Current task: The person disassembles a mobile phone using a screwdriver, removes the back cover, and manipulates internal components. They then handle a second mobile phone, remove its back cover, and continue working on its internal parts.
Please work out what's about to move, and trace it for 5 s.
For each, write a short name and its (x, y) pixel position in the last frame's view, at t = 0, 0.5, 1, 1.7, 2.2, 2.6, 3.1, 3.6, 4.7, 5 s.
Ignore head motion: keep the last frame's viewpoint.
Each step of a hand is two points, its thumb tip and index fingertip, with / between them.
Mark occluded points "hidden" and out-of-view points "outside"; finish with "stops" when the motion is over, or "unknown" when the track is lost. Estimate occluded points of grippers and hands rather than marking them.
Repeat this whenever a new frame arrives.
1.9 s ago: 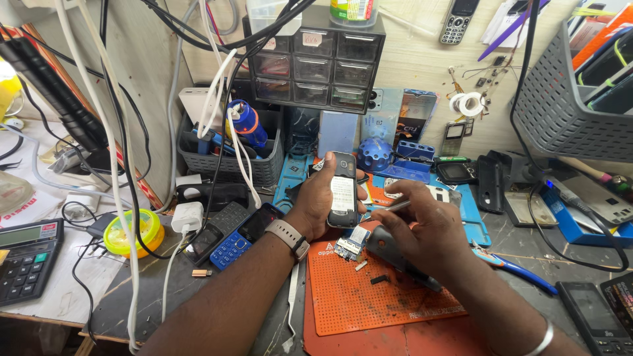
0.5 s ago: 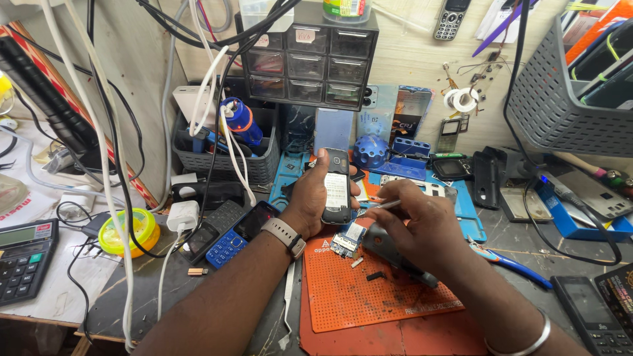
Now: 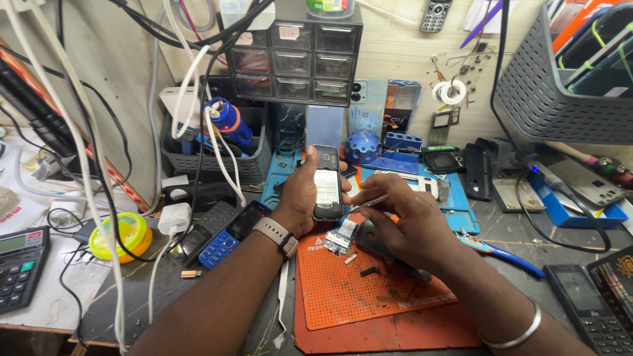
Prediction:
silver precision screwdriver: (376, 201) (413, 184) (410, 204) (379, 192) (372, 200) (368, 202) (370, 201) (400, 179) stops
left hand: (307, 145)/(343, 164) (307, 146)/(343, 166) (307, 147)/(344, 167) (311, 144)/(347, 163) (310, 146)/(346, 164) (309, 146)/(345, 164) (315, 148)/(345, 166) (350, 187)/(350, 169) (359, 192)/(355, 171) (361, 194)/(356, 172)
right hand: (365, 212)/(365, 185) (394, 196)/(402, 160) (400, 214)/(399, 188) (369, 203)/(383, 180) (363, 212)/(375, 190) (358, 214)/(372, 191) (360, 213)/(373, 190) (389, 186)/(408, 167) stops

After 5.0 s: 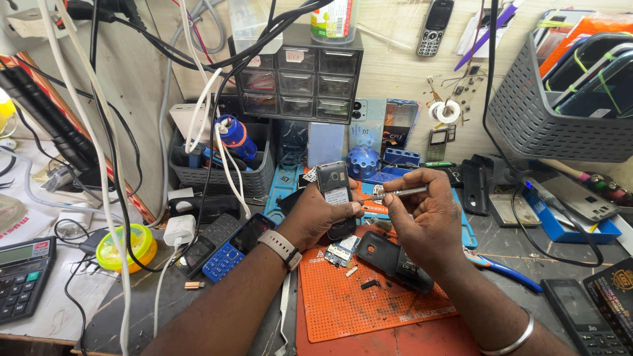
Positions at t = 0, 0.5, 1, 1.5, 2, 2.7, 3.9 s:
black keypad phone with white label: (336, 199) (338, 199) (340, 203) (346, 209) (346, 212) (341, 214) (341, 214)
silver precision screwdriver: (400, 193) (399, 193) (412, 186) (414, 182) (407, 185) (399, 186) (397, 188)
left hand: (360, 206)/(356, 184) (359, 208)/(354, 185) (356, 200)/(350, 172) (362, 206)/(368, 183) (364, 211)/(369, 183) (359, 209)/(367, 181) (357, 205)/(364, 181)
right hand: (389, 199)/(406, 179) (389, 199)/(406, 178) (403, 189)/(422, 172) (407, 187)/(421, 173) (399, 187)/(414, 177) (391, 195)/(404, 177) (392, 188)/(403, 183)

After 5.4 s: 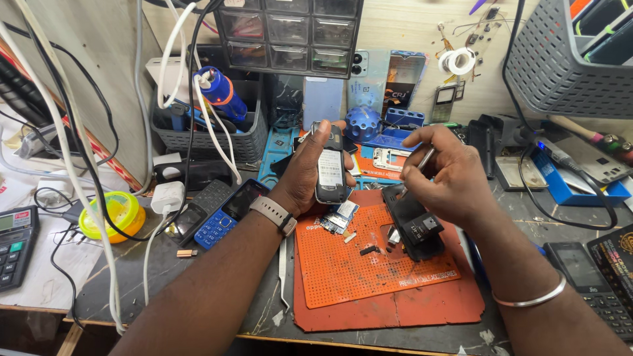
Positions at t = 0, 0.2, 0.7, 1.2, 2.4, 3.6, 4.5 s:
black keypad phone with white label: (330, 164) (330, 165) (332, 166) (339, 173) (341, 171) (349, 180) (351, 181)
silver precision screwdriver: (419, 166) (401, 182) (402, 178) (431, 149) (410, 157) (407, 149) (402, 149)
left hand: (322, 123)/(345, 126) (322, 123)/(346, 125) (322, 123)/(347, 127) (342, 141)/(359, 130) (360, 175)/(356, 135) (367, 188)/(372, 135) (371, 196)/(368, 133)
right hand: (407, 170)/(409, 147) (389, 186)/(390, 163) (393, 181)/(394, 160) (423, 148)/(438, 127) (407, 157)/(417, 138) (405, 156)/(417, 141) (396, 151)/(409, 143)

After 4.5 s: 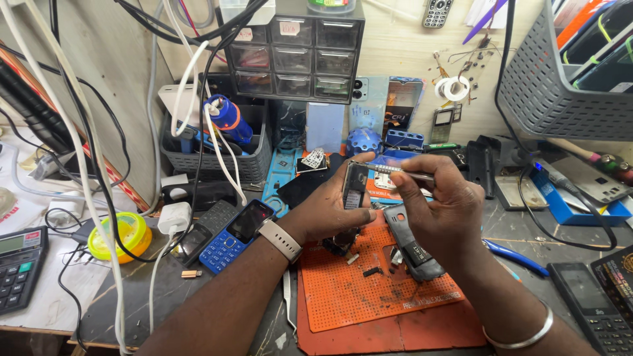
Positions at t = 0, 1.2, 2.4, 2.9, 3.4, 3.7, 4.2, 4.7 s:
black keypad phone with white label: (351, 201) (347, 196) (341, 195) stops
silver precision screwdriver: (400, 172) (433, 168) (392, 182) (384, 188) (383, 188) (377, 194) (371, 197) (370, 197)
left hand: (371, 216)/(367, 154) (364, 201)/(356, 151) (316, 145)/(363, 160) (319, 147)/(364, 163) stops
right hand: (394, 174)/(406, 166) (422, 163)/(448, 144) (390, 184)/(397, 170) (379, 194)/(384, 178) (378, 194)/(385, 179) (372, 199)/(389, 182) (364, 205)/(375, 188) (365, 206)/(369, 189)

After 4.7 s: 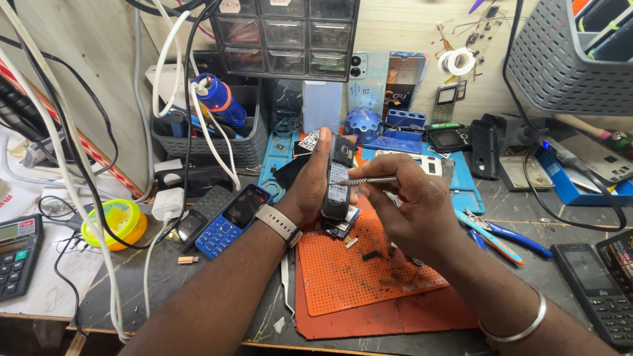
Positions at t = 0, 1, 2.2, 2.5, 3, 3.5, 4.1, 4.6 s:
black keypad phone with white label: (339, 177) (341, 179) (328, 166) (326, 166) (329, 167) (338, 174) (342, 179) (341, 180)
silver precision screwdriver: (369, 180) (371, 176) (394, 186) (390, 189) (389, 189) (412, 159) stops
left hand: (316, 131)/(357, 143) (325, 131)/(355, 144) (299, 121)/(338, 133) (297, 121)/(338, 130) (303, 123)/(341, 132) (352, 170)/(354, 144) (361, 185)/(361, 145) (364, 185)/(363, 144)
right hand: (363, 190)/(368, 171) (366, 185)/(373, 163) (386, 191)/(382, 159) (383, 196)/(381, 168) (380, 194)/(381, 166) (410, 160)/(417, 133) stops

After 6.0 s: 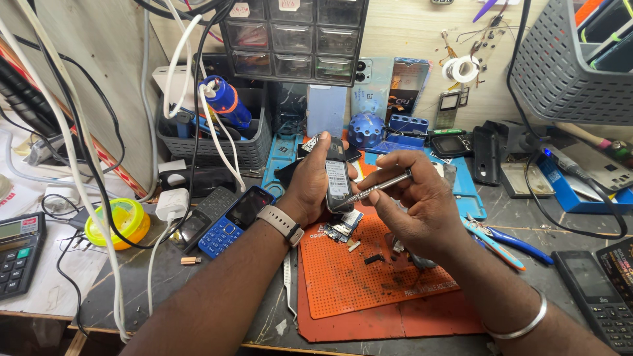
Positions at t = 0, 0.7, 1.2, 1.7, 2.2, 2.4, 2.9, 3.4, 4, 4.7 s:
silver precision screwdriver: (379, 187) (369, 192) (391, 179) (409, 169) (397, 175) (396, 177) (385, 176) (391, 175) (389, 172) (394, 170)
left hand: (322, 133)/(349, 145) (318, 133)/(344, 144) (305, 125)/(351, 139) (305, 124)/(362, 142) (306, 126)/(362, 143) (308, 126)/(362, 145) (319, 130)/(358, 150) stops
right hand: (374, 197)/(381, 166) (360, 206)/(369, 176) (383, 190)/(397, 158) (400, 173)/(418, 145) (391, 182)/(402, 155) (382, 179)/(399, 156) (378, 186)/(383, 163) (379, 181)/(393, 168) (381, 179)/(387, 158) (388, 176)/(400, 148)

